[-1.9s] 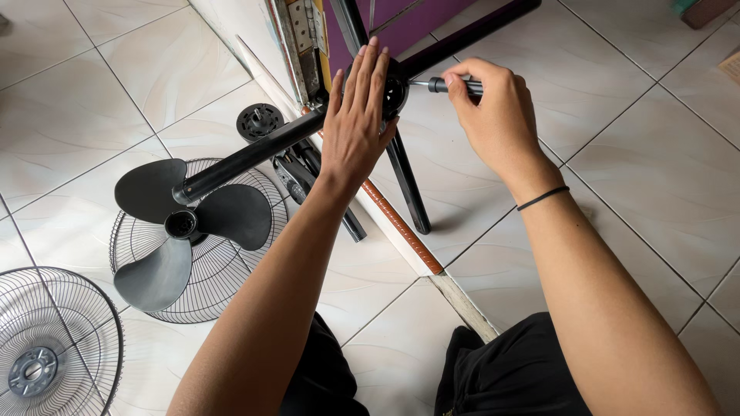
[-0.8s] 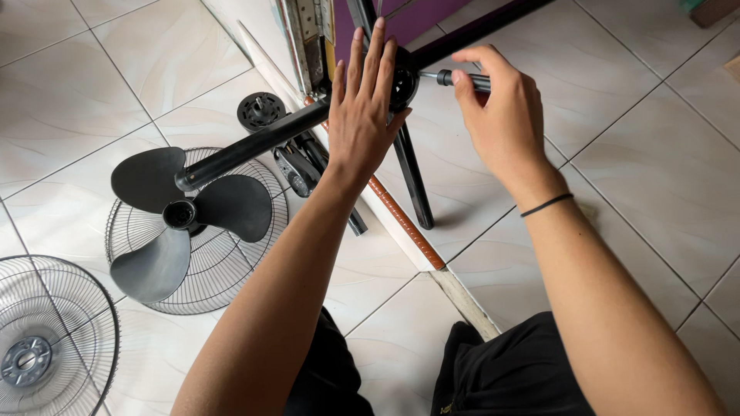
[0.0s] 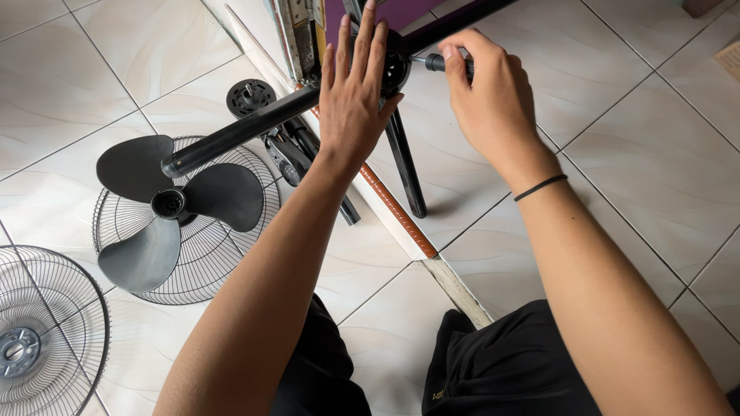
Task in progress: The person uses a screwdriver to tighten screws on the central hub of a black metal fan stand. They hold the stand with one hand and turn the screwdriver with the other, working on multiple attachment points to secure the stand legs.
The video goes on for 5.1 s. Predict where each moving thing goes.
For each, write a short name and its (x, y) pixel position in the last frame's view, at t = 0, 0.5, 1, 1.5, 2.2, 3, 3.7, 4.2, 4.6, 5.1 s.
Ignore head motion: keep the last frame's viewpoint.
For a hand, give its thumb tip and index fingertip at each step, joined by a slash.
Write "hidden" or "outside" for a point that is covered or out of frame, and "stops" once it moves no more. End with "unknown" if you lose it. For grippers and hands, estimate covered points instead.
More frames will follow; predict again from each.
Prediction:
left hand: (401, 96)/(379, 22) (399, 100)/(379, 22) (403, 96)/(384, 22) (402, 95)/(383, 20) (402, 95)/(384, 21) (401, 96)/(385, 21) (402, 95)/(396, 19) (386, 90)/(423, 58) (392, 90)/(419, 55) (376, 87)/(419, 59)
right hand: (445, 48)/(443, 44) (446, 49)/(454, 26) (452, 48)/(450, 38) (453, 57)/(452, 42) (450, 60)/(454, 37) (454, 57)/(456, 46) (445, 62)/(445, 59) (445, 59)/(451, 33) (299, 206)/(275, 160) (252, 379)/(201, 328)

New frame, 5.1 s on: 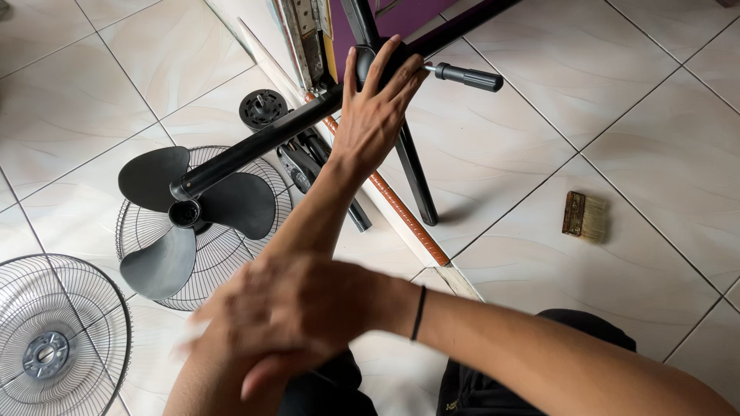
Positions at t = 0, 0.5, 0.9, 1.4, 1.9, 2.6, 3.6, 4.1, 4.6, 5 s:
left hand: (384, 94)/(427, 65) (401, 101)/(430, 71) (394, 93)/(429, 64) (410, 108)/(405, 28) (413, 106)/(391, 22) (412, 111)/(392, 25) (411, 109)/(382, 23) (411, 108)/(386, 31) (412, 107)/(386, 28) (413, 107)/(383, 20)
right hand: (257, 389)/(208, 336) (400, 97)/(397, 64) (459, 66)/(466, 76) (453, 62)/(453, 55) (454, 66)/(453, 64) (456, 68)/(457, 60) (458, 66)/(456, 55) (455, 67)/(454, 64) (455, 64)/(459, 62) (458, 66)/(459, 59)

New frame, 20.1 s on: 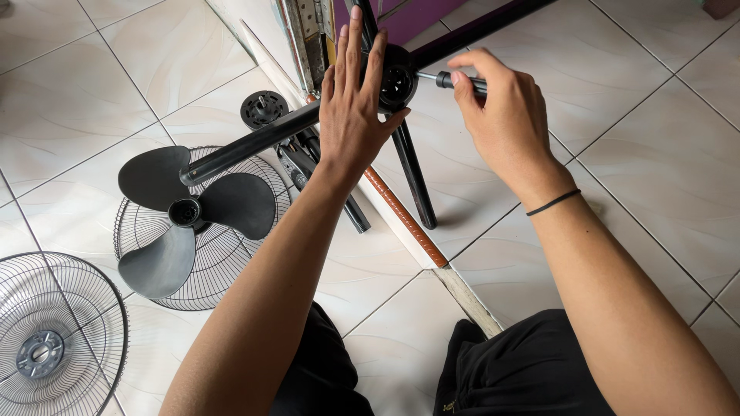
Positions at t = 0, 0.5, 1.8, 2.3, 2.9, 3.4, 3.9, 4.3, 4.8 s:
black-handled screwdriver: (449, 81) (446, 84) (447, 82) (444, 83) (442, 83) (444, 101) (450, 97) (497, 113) (482, 216)
left hand: (407, 114)/(381, 32) (408, 113)/(381, 29) (406, 114)/(381, 33) (406, 114)/(379, 33) (405, 114)/(380, 33) (404, 124)/(385, 46) (405, 126)/(383, 51) (409, 127)/(379, 52) (401, 121)/(364, 47)
right hand: (452, 74)/(452, 74) (453, 75)/(454, 79) (452, 70)/(455, 71) (447, 78)/(453, 77) (444, 83)/(450, 84) (436, 104)/(439, 95) (450, 109)/(461, 95) (489, 117)/(498, 107) (475, 221)/(488, 209)

